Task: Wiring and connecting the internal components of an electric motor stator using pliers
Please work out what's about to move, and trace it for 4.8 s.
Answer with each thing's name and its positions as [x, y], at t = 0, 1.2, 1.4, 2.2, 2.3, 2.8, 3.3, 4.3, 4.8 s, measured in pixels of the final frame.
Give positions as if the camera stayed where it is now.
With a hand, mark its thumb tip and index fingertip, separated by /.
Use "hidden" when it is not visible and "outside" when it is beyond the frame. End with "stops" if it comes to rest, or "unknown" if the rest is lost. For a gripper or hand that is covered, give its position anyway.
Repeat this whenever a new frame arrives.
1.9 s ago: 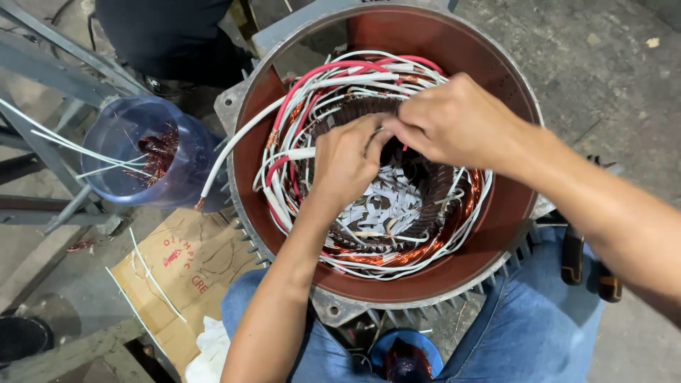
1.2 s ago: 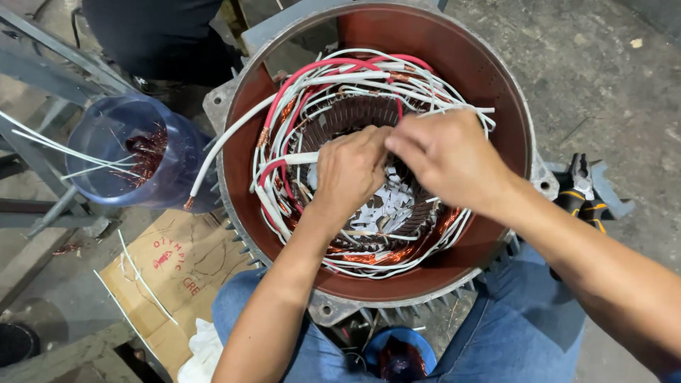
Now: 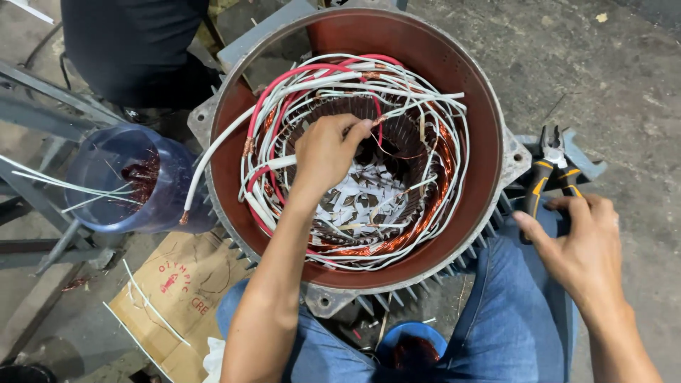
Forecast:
black and yellow pliers: [553, 176] [386, 137] [375, 117] [369, 125] [374, 124] [381, 151] [369, 154] [416, 160] [417, 152]
red cable with white sleeve: [283, 162] [274, 162] [274, 164] [270, 168] [271, 167] [274, 160] [274, 159] [278, 165] [280, 167]
left hand: [371, 120]/[371, 136] [344, 99]/[358, 101] [341, 98]/[352, 118] [339, 105]/[353, 114] [340, 104]/[355, 109] [343, 103]/[355, 100] [344, 107]/[353, 108] [354, 125]/[358, 129] [357, 130]/[351, 142]
right hand: [523, 221]/[554, 210] [392, 178]/[400, 142] [376, 158]/[386, 126] [387, 166]/[390, 147] [390, 163]/[392, 148] [374, 195]/[371, 169] [365, 192]/[363, 176] [433, 187]/[409, 185] [437, 172]/[428, 183]

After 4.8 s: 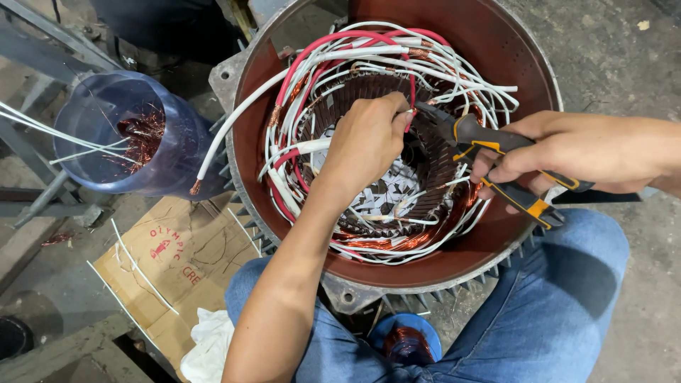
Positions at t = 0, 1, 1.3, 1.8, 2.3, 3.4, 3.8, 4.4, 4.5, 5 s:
black and yellow pliers: [487, 152] [489, 156] [487, 155] [476, 170] [593, 299] [629, 185] [608, 186] [617, 184] stops
red cable with white sleeve: [313, 146] [315, 148] [313, 145] [372, 111] [414, 156] [404, 116] [388, 109] [364, 103] [367, 111] [390, 116]
left hand: [407, 115]/[396, 128] [407, 121]/[398, 131] [407, 119]/[398, 129] [372, 75]/[382, 96] [404, 154]/[415, 147] [410, 125]/[414, 101] [409, 114]/[411, 89] [411, 110]/[410, 102] [413, 113]/[410, 104] [400, 129]/[372, 116]
right hand: [495, 175]/[480, 185] [498, 178]/[483, 190] [496, 178]/[491, 184] [492, 205]/[468, 201] [578, 323]/[587, 303] [602, 215]/[618, 219] [596, 198]/[618, 187] [422, 109]/[412, 104] [422, 110]/[413, 109] [421, 117]/[406, 116]

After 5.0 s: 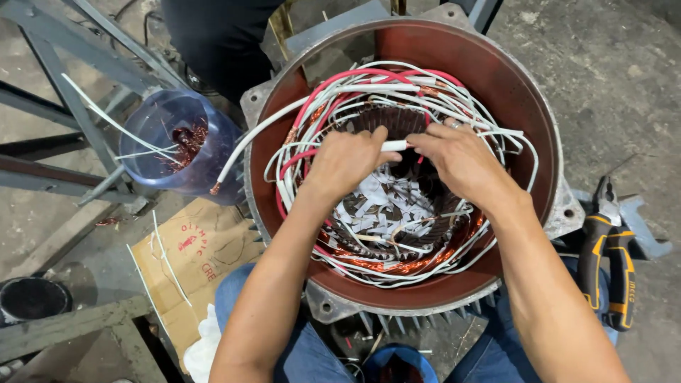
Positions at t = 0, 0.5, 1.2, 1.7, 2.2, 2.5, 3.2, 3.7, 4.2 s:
red cable with white sleeve: [392, 146] [392, 140] [406, 137] [447, 130] [406, 130] [405, 131] [406, 152] [348, 108] [353, 132]
left hand: [399, 159]/[376, 145] [397, 154]/[387, 139] [405, 150]/[396, 136] [442, 145]/[433, 123] [328, 126]/[323, 106] [336, 157]/[330, 118] [339, 176]/[327, 152] [318, 126]/[315, 124] [278, 158]/[278, 149]
right hand: [420, 150]/[408, 148] [431, 144]/[426, 142] [448, 146]/[442, 134] [456, 139]/[450, 137] [488, 141]/[468, 99] [454, 149]/[447, 114] [441, 155]/[433, 140] [378, 109]/[382, 107] [359, 153]/[350, 121]

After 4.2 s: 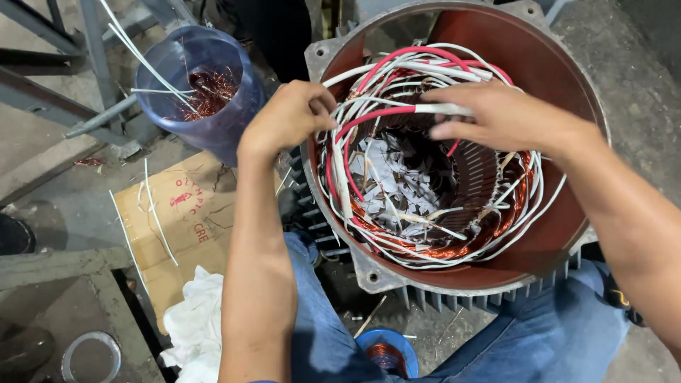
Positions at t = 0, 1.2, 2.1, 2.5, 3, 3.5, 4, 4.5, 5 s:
red cable with white sleeve: [431, 109] [404, 67] [449, 83] [462, 63] [422, 67] [407, 46] [433, 28] [432, 37] [432, 49]
left hand: [338, 122]/[337, 113] [359, 81]/[355, 68] [403, 45]/[383, 40] [361, 14]/[372, 6] [390, 71]/[397, 54] [371, 55]/[359, 38] [368, 58]/[375, 35] [379, 57]/[372, 42] [370, 56]/[387, 34]
right hand: [438, 130]/[425, 97] [399, 86]/[402, 76] [456, 105]/[479, 91] [480, 79]/[488, 78] [434, 88]/[453, 76] [515, 93]/[506, 64] [531, 45]/[533, 52] [581, 127]/[577, 124] [542, 113]/[552, 109]

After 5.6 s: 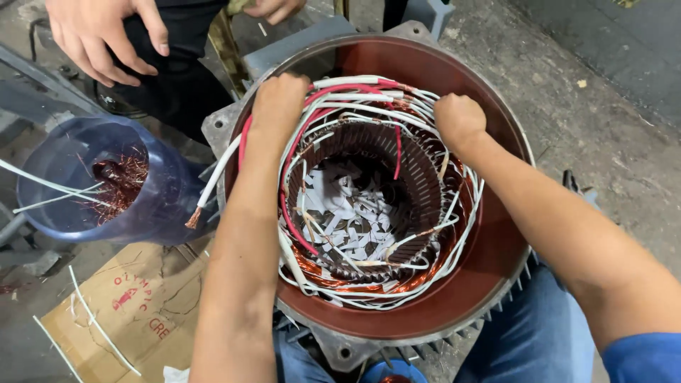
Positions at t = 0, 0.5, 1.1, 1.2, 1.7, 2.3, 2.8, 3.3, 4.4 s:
left hand: [290, 91]/[297, 95] [285, 100]/[297, 99] [294, 94]/[296, 98] [295, 93]/[301, 95] [285, 112]/[293, 82] [307, 138]/[309, 128] [328, 159]/[317, 123] [338, 174]/[327, 132] [297, 118]/[290, 86]
right hand: [456, 113]/[449, 116] [497, 120]/[484, 132] [492, 226]/[489, 230] [490, 229]/[482, 230] [428, 150]/[418, 139] [406, 109]/[406, 103] [382, 145]/[378, 120] [409, 111]/[411, 96] [390, 117]/[400, 95]

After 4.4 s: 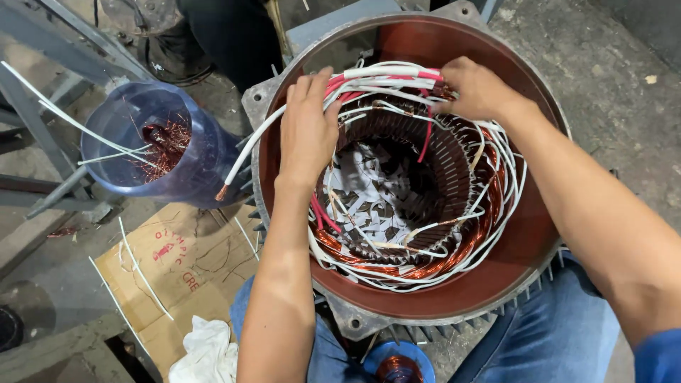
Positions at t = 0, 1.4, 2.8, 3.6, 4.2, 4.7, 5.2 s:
red cable with white sleeve: [381, 71] [405, 92] [397, 74] [395, 82] [380, 83] stops
long white cable: [470, 126] [470, 126] [470, 126] [470, 126] [314, 36] [272, 47] [312, 52]
left hand: [336, 102]/[332, 69] [340, 114]/[343, 103] [285, 86]/[301, 67] [345, 87]/[350, 74] [289, 62]/[293, 61] [285, 125]/[292, 82] [296, 154]/[306, 141]
right hand: [429, 106]/[442, 84] [393, 80]/[395, 69] [398, 88]/[391, 84] [403, 123]/[396, 111] [338, 60]/[354, 62] unknown

